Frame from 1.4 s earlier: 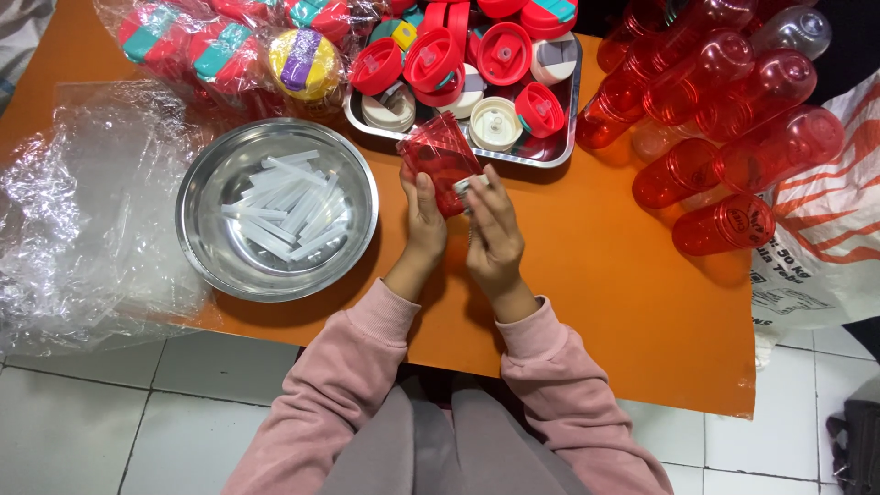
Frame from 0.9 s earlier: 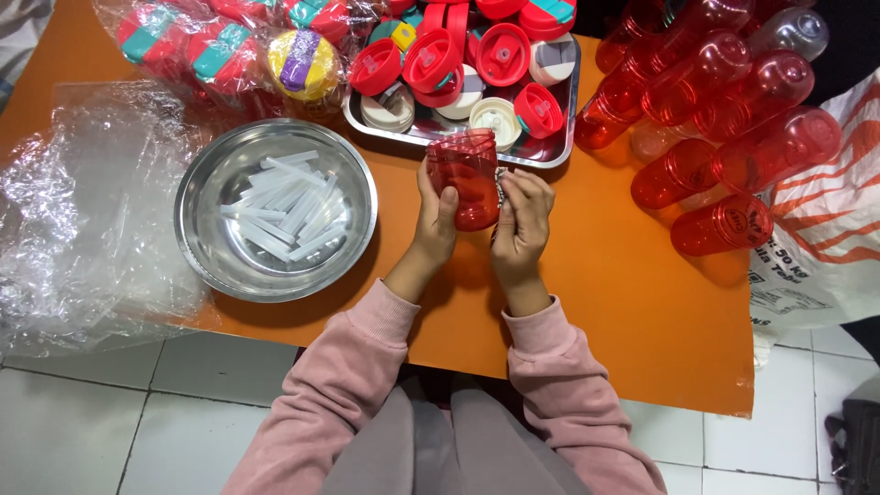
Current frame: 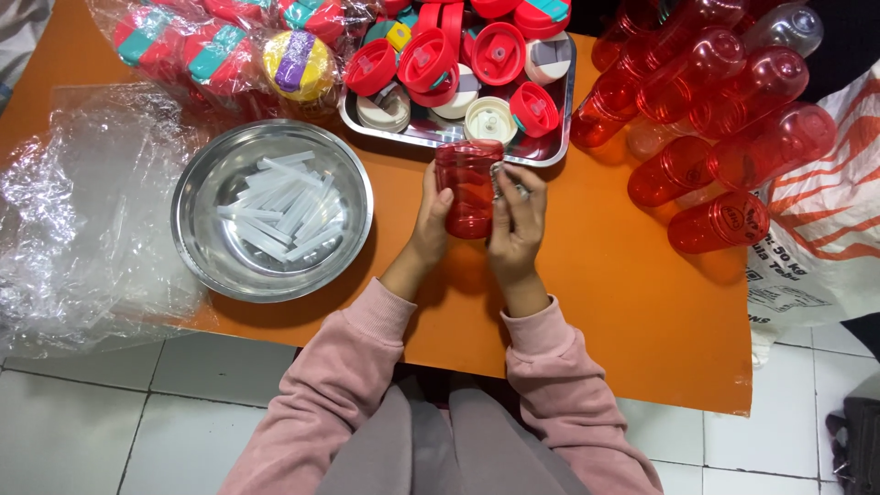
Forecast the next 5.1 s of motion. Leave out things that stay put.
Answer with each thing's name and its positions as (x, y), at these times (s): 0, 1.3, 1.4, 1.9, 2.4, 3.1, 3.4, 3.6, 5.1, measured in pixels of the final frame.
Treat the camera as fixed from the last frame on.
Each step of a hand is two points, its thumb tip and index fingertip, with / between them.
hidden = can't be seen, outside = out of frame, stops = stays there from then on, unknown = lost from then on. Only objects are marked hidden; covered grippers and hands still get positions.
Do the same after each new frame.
red translucent plastic bottle: (467, 188) (460, 203) (460, 199) (454, 203) (457, 200) (443, 185) (431, 185) (426, 181) (424, 175)
small patterned cloth: (499, 179) (491, 179) (491, 181) (478, 185) (478, 186) (453, 194) (456, 189) (449, 198) (450, 197)
left hand: (451, 190)/(451, 150) (437, 186)/(451, 149) (443, 186)/(450, 143) (439, 188)/(457, 148) (444, 185)/(448, 145) (399, 171)/(422, 143) (387, 169)/(418, 146) (378, 171)/(419, 141) (386, 168)/(412, 152)
right hand: (503, 201)/(496, 173) (500, 205)/(490, 181) (493, 207)/(485, 182) (483, 209)/(472, 186) (476, 218)/(463, 195) (447, 228)/(431, 211) (455, 236)/(439, 204) (448, 236)/(429, 214) (449, 227)/(425, 215)

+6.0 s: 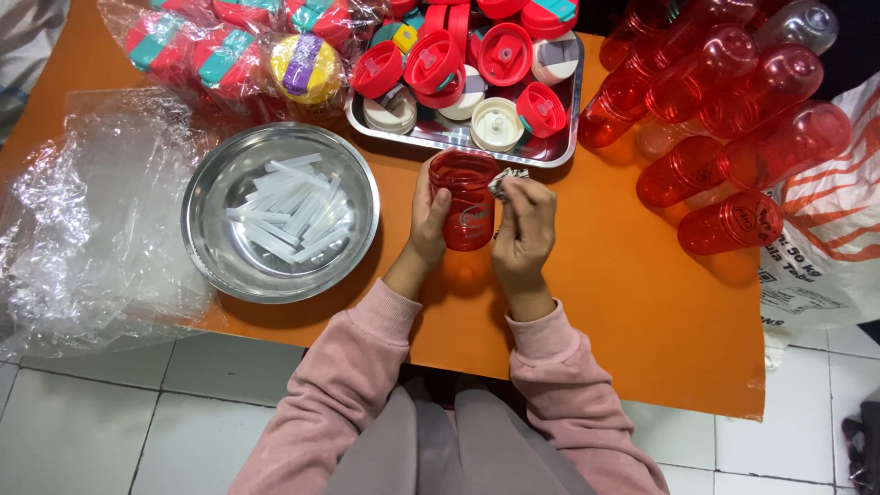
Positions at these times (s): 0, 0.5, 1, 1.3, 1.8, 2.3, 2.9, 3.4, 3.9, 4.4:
small patterned cloth: (506, 182) (503, 184) (492, 183) (502, 179) (496, 183) (501, 184) (502, 184) (486, 184) (507, 188) (483, 190)
left hand: (445, 188)/(452, 150) (454, 191)/(458, 153) (470, 195)/(444, 151) (453, 187)/(462, 153) (460, 192)/(472, 160) (461, 193)/(474, 160) (453, 188)/(463, 145) (446, 183)/(447, 146) (424, 186)/(464, 159) (442, 189)/(448, 156)
right hand: (510, 204)/(502, 183) (495, 208)/(494, 186) (481, 211)/(476, 190) (502, 204)/(497, 180) (494, 210)/(490, 187) (501, 208)/(495, 187) (505, 206)/(497, 185) (476, 213)/(471, 191) (511, 200)/(504, 181) (479, 217)/(473, 195)

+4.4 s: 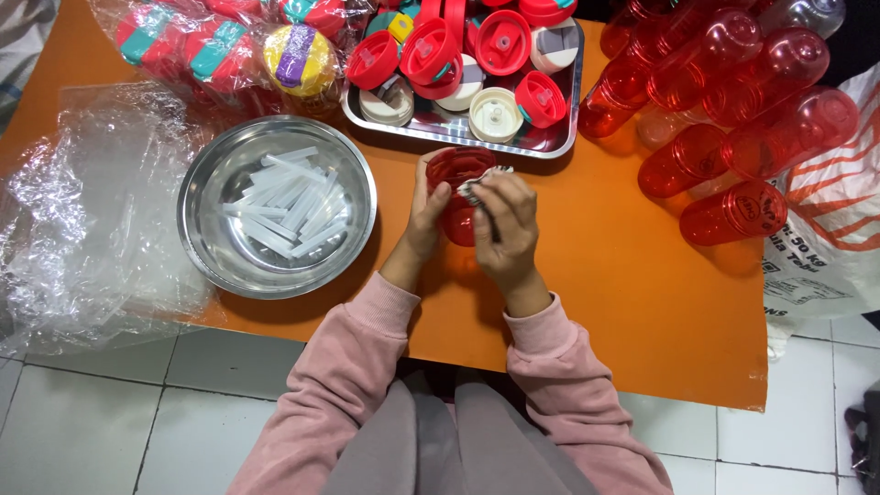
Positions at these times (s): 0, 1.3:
small patterned cloth: (481, 183) (510, 180)
left hand: (441, 183)/(446, 149) (440, 187)/(479, 152)
right hand: (477, 210)/(472, 188) (508, 199)/(506, 188)

